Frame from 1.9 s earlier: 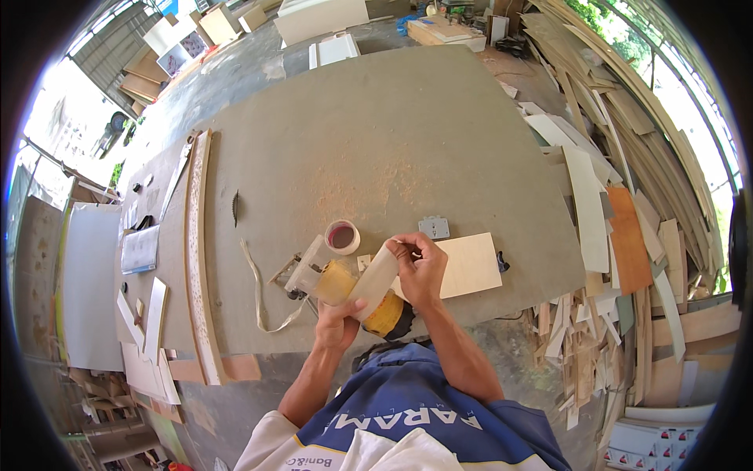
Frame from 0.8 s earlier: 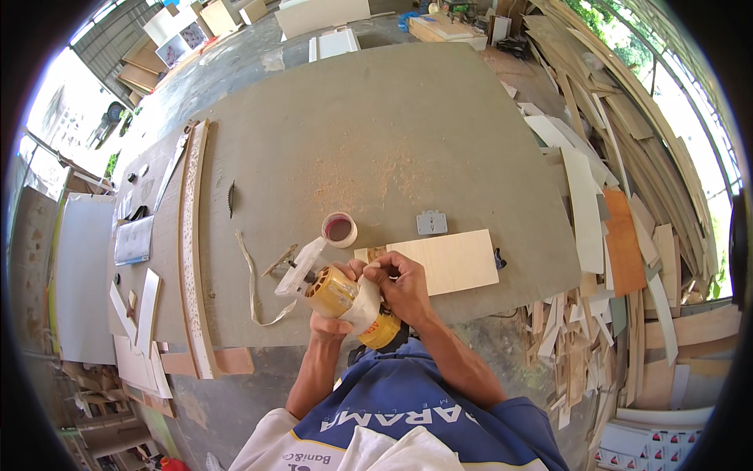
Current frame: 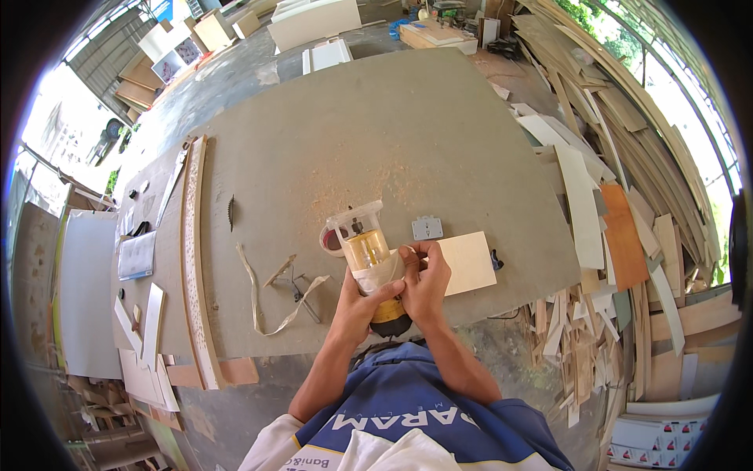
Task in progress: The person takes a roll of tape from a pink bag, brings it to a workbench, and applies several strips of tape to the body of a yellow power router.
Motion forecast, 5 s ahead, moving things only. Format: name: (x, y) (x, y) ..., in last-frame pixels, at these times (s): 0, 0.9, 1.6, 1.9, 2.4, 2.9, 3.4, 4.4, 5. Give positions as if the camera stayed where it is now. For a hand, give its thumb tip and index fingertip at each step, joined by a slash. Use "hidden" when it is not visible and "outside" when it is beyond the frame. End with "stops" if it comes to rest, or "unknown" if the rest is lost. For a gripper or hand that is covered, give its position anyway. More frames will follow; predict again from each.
yellow power router: (374, 268) (368, 276) (393, 267) (378, 263) (421, 267) (420, 277) (408, 278) (423, 294) (428, 270)
strip of masking tape: (380, 274) (383, 285) (396, 279) (384, 279) (414, 277) (418, 291) (413, 297) (426, 315) (429, 286)
left hand: (394, 283)/(381, 260) (392, 302)/(381, 266) (415, 289)/(392, 251) (406, 292)/(373, 244) (391, 309)/(375, 245) (435, 280)/(428, 228) (427, 279)/(423, 241) (402, 307)/(429, 265) (447, 298)/(446, 283)
right hand: (404, 247)/(411, 250) (406, 266)/(418, 267) (418, 252)/(420, 244) (374, 285)/(390, 256) (398, 285)/(398, 251) (401, 301)/(402, 267) (402, 307)/(422, 258) (423, 353)/(405, 308) (412, 320)/(425, 284)

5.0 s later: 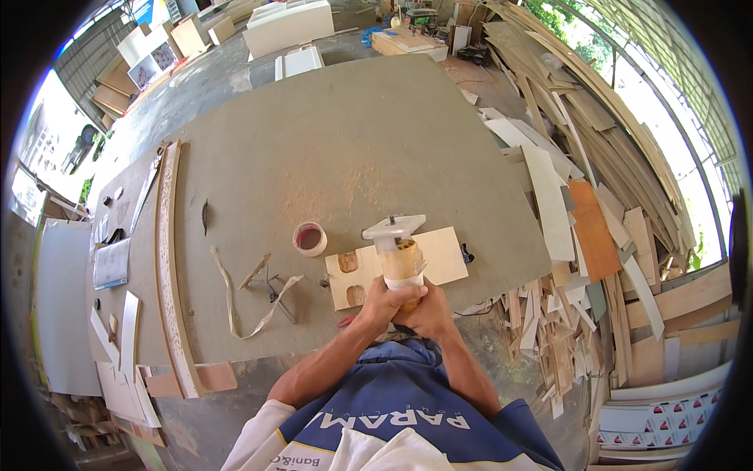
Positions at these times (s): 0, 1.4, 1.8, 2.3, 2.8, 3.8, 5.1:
yellow power router: (401, 264) (404, 277) (400, 282) (396, 275) (397, 271) (390, 265) (390, 265)
roll of masking tape: (309, 239) (309, 239) (309, 239) (309, 239) (309, 239) (352, 267) (362, 309)
left hand: (421, 290)/(420, 277) (425, 291)/(419, 290) (410, 282)/(414, 273) (413, 277)/(405, 274) (364, 283)/(362, 280) (355, 298)/(352, 291) (371, 339)/(373, 328)
right hand: (388, 314)/(399, 279) (405, 327)/(426, 298) (400, 333)/(420, 293) (400, 321)/(422, 287) (394, 308)/(419, 278) (346, 298)/(366, 263) (388, 316)/(394, 306)

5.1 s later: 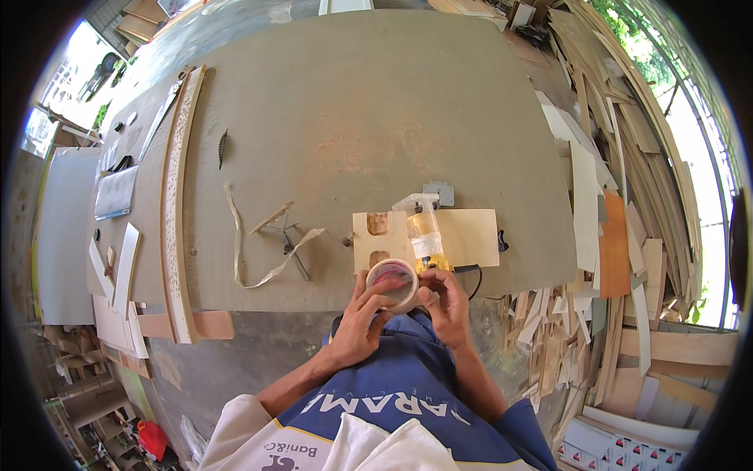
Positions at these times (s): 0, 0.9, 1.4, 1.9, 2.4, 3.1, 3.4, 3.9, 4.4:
roll of masking tape: (392, 286) (399, 293) (401, 292) (411, 288) (412, 292) (391, 282) (410, 283) (391, 285) (376, 291)
strip of masking tape: hidden hidden hidden hidden hidden (436, 272) (458, 267) (457, 268) (448, 276)
left hand: (390, 315)/(396, 304) (387, 315)/(389, 301) (392, 320)/(392, 297) (407, 316)/(398, 297) (408, 322)/(406, 302) (411, 299)/(399, 281) (407, 310)/(403, 285) (392, 300)/(389, 290) (386, 280)/(375, 291)
right hand: (414, 294)/(422, 284) (434, 283)/(433, 278) (424, 271)/(426, 276) (446, 265)/(440, 266) (435, 263)/(436, 257) (464, 252)/(466, 253) (484, 245)/(486, 245) (506, 239)/(508, 240) (516, 245)/(516, 246)

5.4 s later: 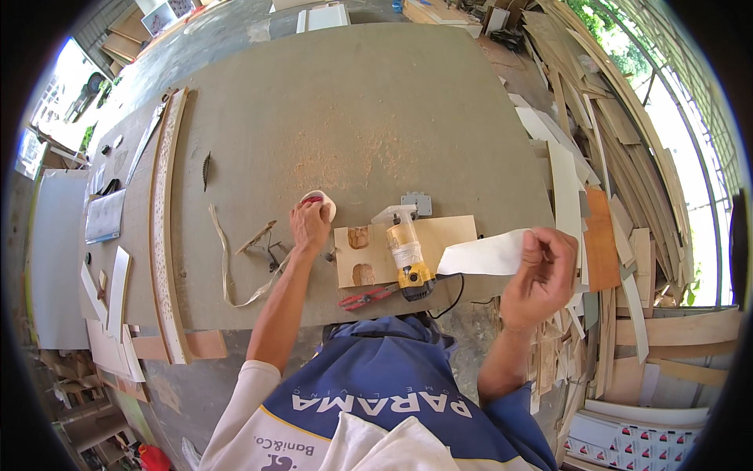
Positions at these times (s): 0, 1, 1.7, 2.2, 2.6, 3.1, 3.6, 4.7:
yellow power router: (407, 253) (407, 253) (407, 253) (407, 253) (411, 250) (419, 245) (432, 251) (480, 289)
strip of masking tape: (485, 256) (429, 249) (430, 245) (427, 246) (424, 244) (411, 240) (397, 244) (366, 275)
left hand: (329, 205)/(321, 208) (383, 259)/(386, 264) (386, 257)/(387, 262) (386, 255)/(378, 255) (425, 266)/(393, 258) (412, 262)/(395, 237) (380, 267)/(381, 230) (350, 301)/(371, 222)
right hand: (531, 235)/(536, 229) (475, 221)/(476, 222) (473, 219)/(476, 221) (462, 224)/(465, 225) (462, 223)/(465, 224) (455, 218)/(456, 222) (451, 222)/(447, 225) (403, 236)/(404, 238)

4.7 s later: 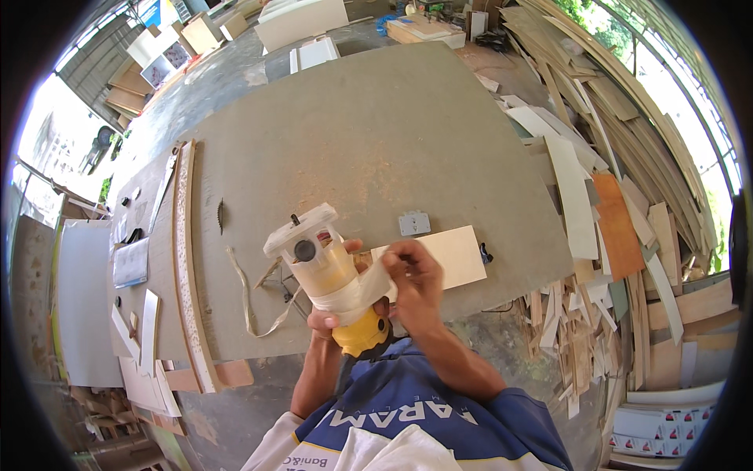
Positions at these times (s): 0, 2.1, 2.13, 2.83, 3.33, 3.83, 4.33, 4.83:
yellow power router: (334, 286) (388, 289) (384, 288) (441, 325) (482, 324) (460, 304) (445, 301) (442, 283)
strip of masking tape: (355, 294) (387, 308) (384, 306) (432, 330) (464, 331) (446, 317) (434, 318) (428, 303)
small gray metal plate: (414, 223) (414, 223) (414, 223) (414, 223) (422, 222) (406, 205) (458, 251) (452, 222)
left hand: (339, 318)/(357, 246) (398, 320)/(392, 268) (399, 317)/(390, 267) (397, 323)/(426, 300) (420, 237)/(423, 206) (401, 215)/(406, 200) (427, 250)/(445, 236) (422, 217)/(446, 208)
right hand: (387, 255)/(389, 257) (412, 306)/(401, 290) (412, 305)/(402, 288) (416, 329)/(440, 304) (454, 321)/(472, 311) (433, 306)/(461, 287) (420, 307)/(447, 282) (408, 288)/(443, 255)

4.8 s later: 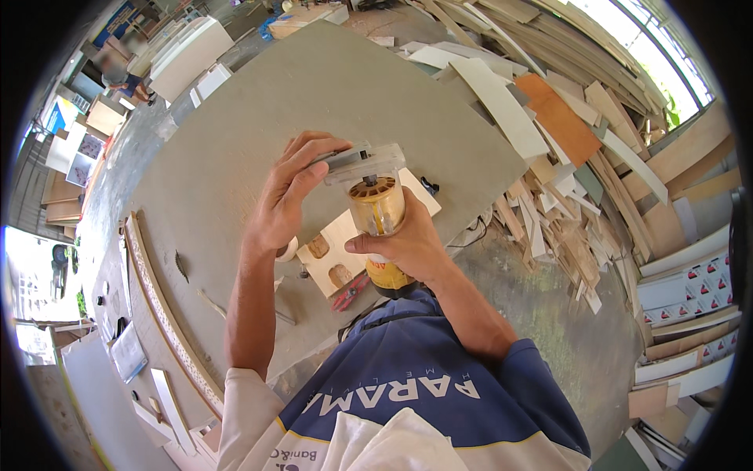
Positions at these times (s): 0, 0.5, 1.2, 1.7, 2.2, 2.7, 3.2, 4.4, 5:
yellow power router: (380, 224) (379, 225) (394, 231) (441, 219) (444, 211) (447, 193) (454, 205) (362, 294) (401, 329)
strip of masking tape: (380, 251) (379, 250) (391, 254) (435, 235) (443, 231) (447, 211) (452, 211) (368, 305) (399, 349)
small gray metal plate: (346, 155) (336, 164) (296, 165) (304, 200) stops
left hand: (322, 168)/(345, 151) (320, 187)/(342, 158) (296, 176)/(287, 163) (397, 223)/(380, 201) (466, 256)/(421, 192) (462, 241)/(423, 196) (415, 223)/(398, 208) (363, 318)/(355, 282) (417, 357)/(400, 307)
right hand: (351, 244)/(375, 200) (351, 247)/(368, 203) (371, 253)/(378, 218) (420, 232)/(426, 209) (445, 236)/(425, 210) (436, 211)/(431, 192) (447, 204)/(440, 193) (380, 290)/(375, 290) (411, 350)/(376, 298)

